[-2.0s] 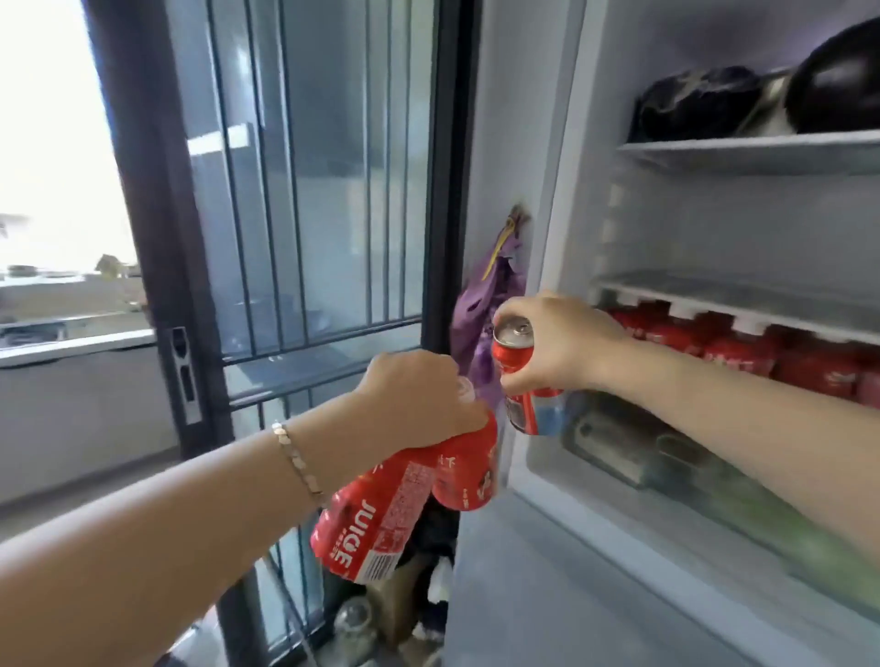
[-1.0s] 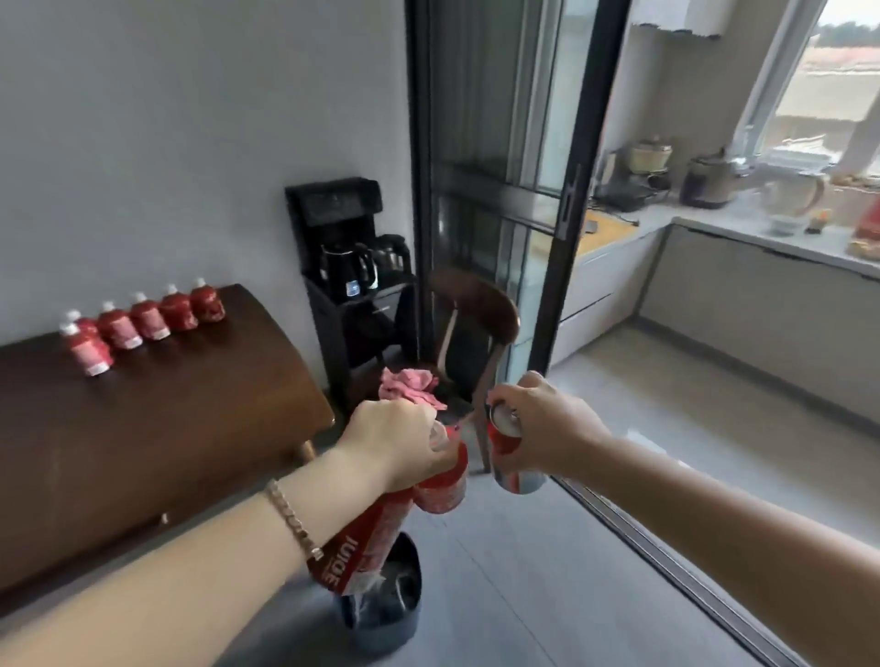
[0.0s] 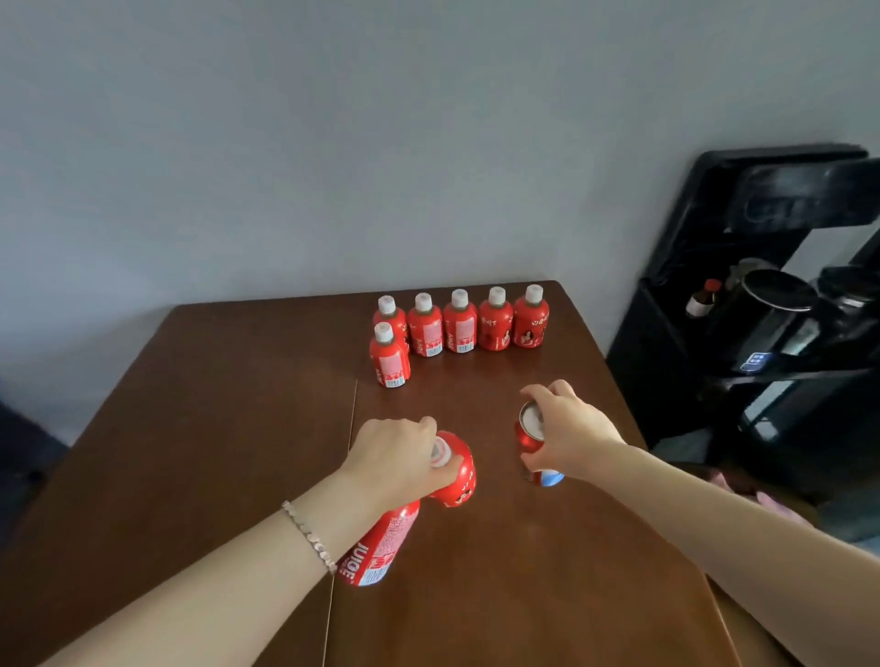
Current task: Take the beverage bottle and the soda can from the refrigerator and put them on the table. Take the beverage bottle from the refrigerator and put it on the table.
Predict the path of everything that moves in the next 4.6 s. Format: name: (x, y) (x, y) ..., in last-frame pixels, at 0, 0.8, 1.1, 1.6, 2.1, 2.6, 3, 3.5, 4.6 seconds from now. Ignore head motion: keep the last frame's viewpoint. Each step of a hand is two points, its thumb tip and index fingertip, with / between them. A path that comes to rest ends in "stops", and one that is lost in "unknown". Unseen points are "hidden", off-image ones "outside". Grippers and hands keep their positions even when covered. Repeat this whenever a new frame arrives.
red juice bottle with white cap: (380, 539) (416, 379) (424, 371) (434, 349) (428, 351) (423, 349) (423, 349) (423, 349) hidden
red juice bottle with white cap: (452, 470) (459, 346) (463, 342) (466, 340) (457, 342) (459, 342) (459, 342) (459, 342) hidden
red and blue soda can: (538, 443) (487, 330) (504, 319) (504, 319) (504, 319) (492, 328) (490, 327) (474, 319) hidden
left hand: (462, 448)/(432, 425) (466, 332)/(443, 326) (467, 321)/(458, 305) (436, 349)/(433, 321) (413, 376)/(425, 339) (422, 346)/(366, 313) (428, 347)/(374, 328) (438, 371)/(421, 377) unknown
right hand: (521, 456)/(521, 387) (476, 351)/(492, 315) (452, 346)/(449, 299) (451, 337)/(467, 309) (443, 339)/(467, 308) (481, 345)/(507, 318) (483, 348)/(516, 311) (470, 370)/(478, 365) unknown

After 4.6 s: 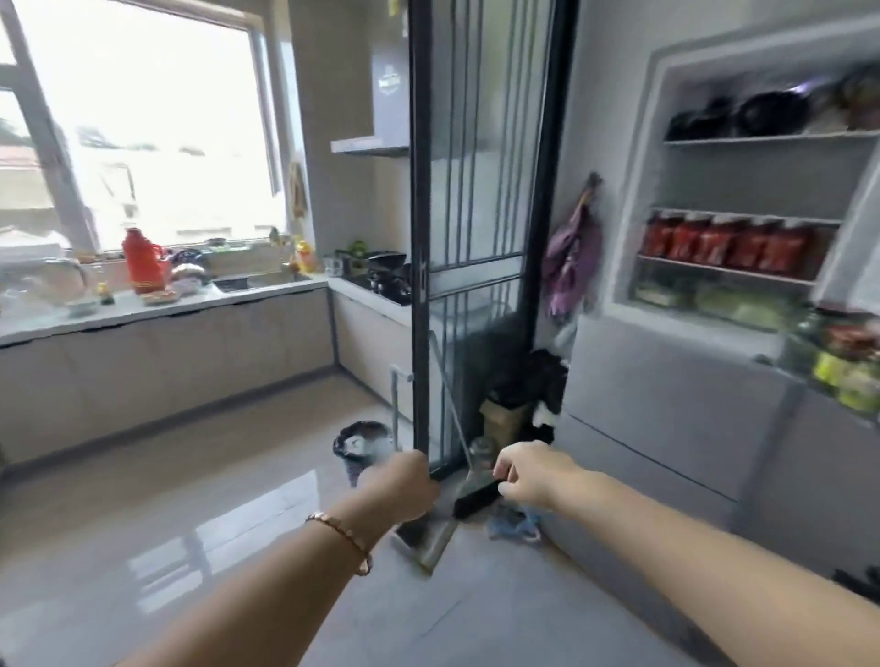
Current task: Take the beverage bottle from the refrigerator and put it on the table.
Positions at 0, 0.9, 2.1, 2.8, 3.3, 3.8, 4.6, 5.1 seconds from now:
red juice bottle with white cap: hidden (717, 224) (735, 230) (686, 237) (674, 243) (683, 246) (657, 249) (641, 253)
red juice bottle with white cap: hidden (705, 235) (705, 235) (705, 235) (721, 236) (742, 238) (687, 250) (668, 247)
left hand: (432, 476)/(421, 482) (677, 285)/(675, 290) (725, 213)/(722, 213) (702, 217)/(694, 222) (693, 229)/(686, 231) (715, 226)/(702, 228) (698, 234)/(682, 237) (680, 236)/(665, 238)
right hand: (498, 483)/(491, 475) (719, 288)/(716, 293) (721, 238)/(753, 225) (706, 231)/(730, 223) (708, 239)/(733, 221) (734, 234)/(766, 229) (689, 255)/(688, 236) (666, 229)/(689, 222)

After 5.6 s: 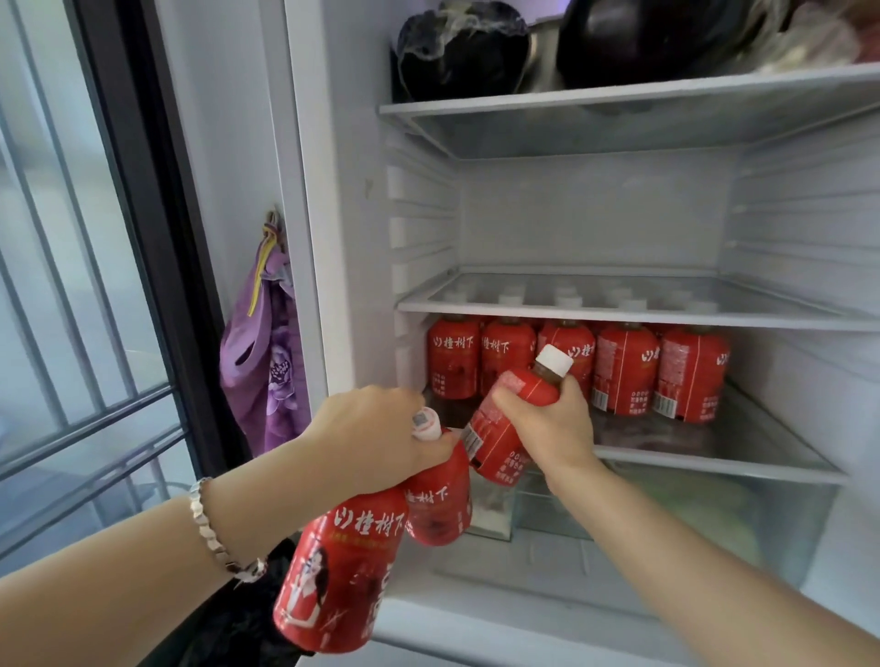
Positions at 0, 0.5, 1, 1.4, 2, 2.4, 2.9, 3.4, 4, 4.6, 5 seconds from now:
red juice bottle with white cap: (342, 564) (300, 633) hidden hidden hidden hidden hidden hidden hidden hidden hidden
red juice bottle with white cap: (437, 485) (411, 544) hidden hidden hidden hidden hidden hidden hidden hidden hidden
red juice bottle with white cap: (513, 417) (477, 470) outside hidden hidden hidden hidden hidden hidden hidden hidden
left hand: (469, 424)/(421, 422) (436, 449)/(382, 454) unknown
right hand: (491, 389)/(523, 377) (425, 492)/(442, 394) outside unknown

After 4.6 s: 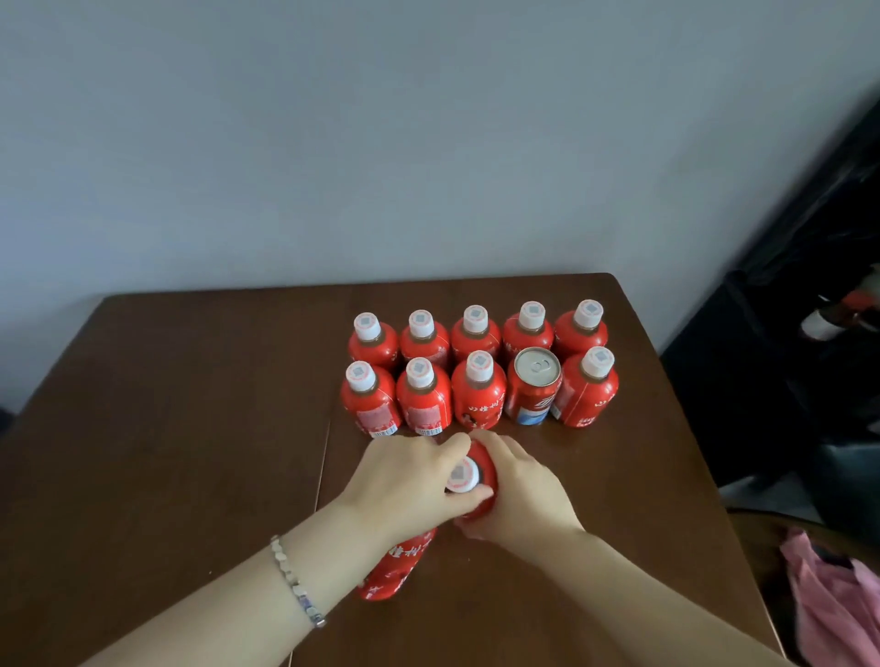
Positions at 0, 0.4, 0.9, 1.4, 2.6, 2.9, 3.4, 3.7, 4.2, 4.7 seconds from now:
red juice bottle with white cap: (395, 557) (367, 463) (356, 452) (350, 447) hidden hidden hidden hidden hidden hidden
red juice bottle with white cap: (470, 480) (420, 460) (411, 448) (410, 451) hidden hidden hidden hidden hidden hidden
left hand: (491, 486)/(454, 463) (392, 448)/(368, 422) (379, 444)/(350, 411) (380, 476)/(351, 480) unknown
right hand: (451, 513)/(459, 428) (398, 486)/(437, 428) (383, 475)/(429, 423) (416, 526)/(424, 508) unknown

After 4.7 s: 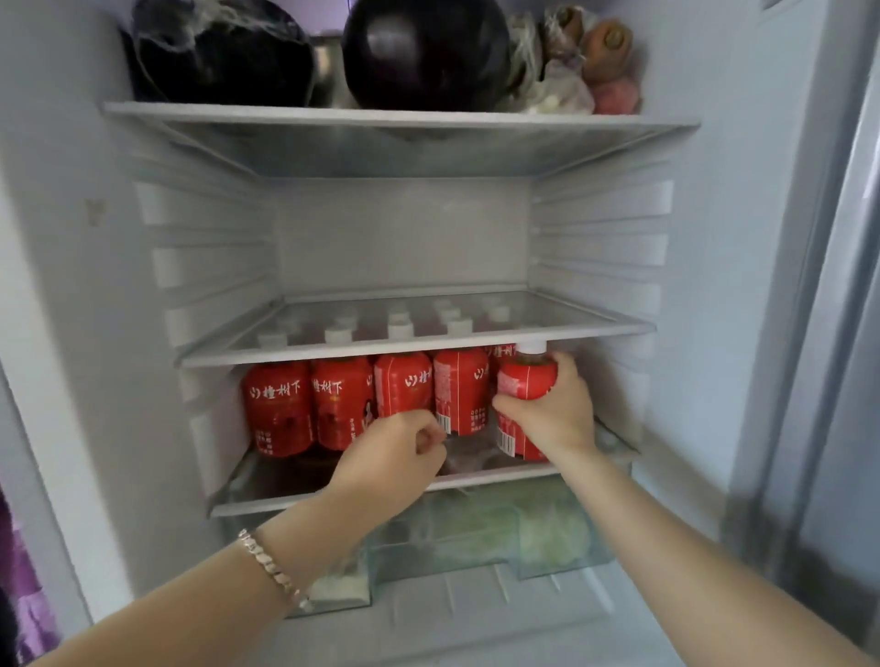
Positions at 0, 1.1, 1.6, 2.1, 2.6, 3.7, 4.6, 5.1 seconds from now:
red juice bottle with white cap: (527, 402) (374, 508) (368, 508) (304, 571) (246, 572) (185, 638) hidden hidden
red juice bottle with white cap: (462, 386) (463, 392) (495, 422) (416, 475) (367, 474) (334, 530) hidden hidden
red juice bottle with white cap: (403, 381) (403, 381) (403, 381) (403, 381) (412, 386) (454, 436) hidden hidden
left hand: (438, 439)/(448, 433) (404, 394)/(379, 420) (470, 421)/(388, 418) (430, 428)/(391, 434) (383, 416)/(339, 424) (367, 468)/(316, 467) unknown
right hand: (491, 400)/(533, 353) (433, 374)/(463, 351) (450, 430)/(507, 371) (387, 532)/(392, 406) (378, 385)/(414, 353) (411, 437)/(455, 392) unknown

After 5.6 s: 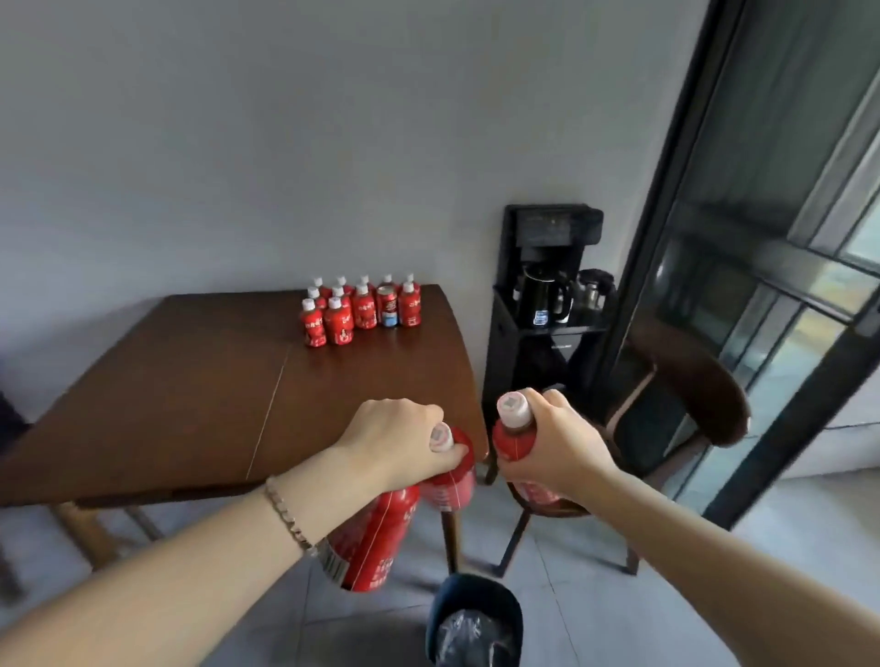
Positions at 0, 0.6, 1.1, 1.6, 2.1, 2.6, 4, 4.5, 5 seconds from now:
red juice bottle with white cap: (369, 534) (298, 379) (290, 329) (311, 327) (345, 325) (361, 309) (391, 308) (391, 308) hidden
red juice bottle with white cap: (448, 469) (336, 325) (315, 281) (331, 282) (365, 285) (375, 288) (372, 278) (344, 282) hidden
red juice bottle with white cap: (523, 447) (389, 341) (376, 331) (359, 324) (353, 324) (353, 324) (353, 324) (353, 324) hidden
left hand: (474, 437)/(430, 439) (352, 325)/(328, 327) (334, 297)/(319, 297) (347, 305)/(332, 306) (380, 299)/(372, 298) (376, 291)/(366, 292) (377, 299)/(384, 293) (422, 328)/(425, 333) outside
right hand: (489, 463)/(502, 408) (364, 342)/(374, 312) (355, 321)/(372, 309) (344, 310)/(354, 302) (364, 329)/(371, 307) (371, 308)/(384, 300) (395, 325)/(404, 327) (434, 345)/(443, 351) outside

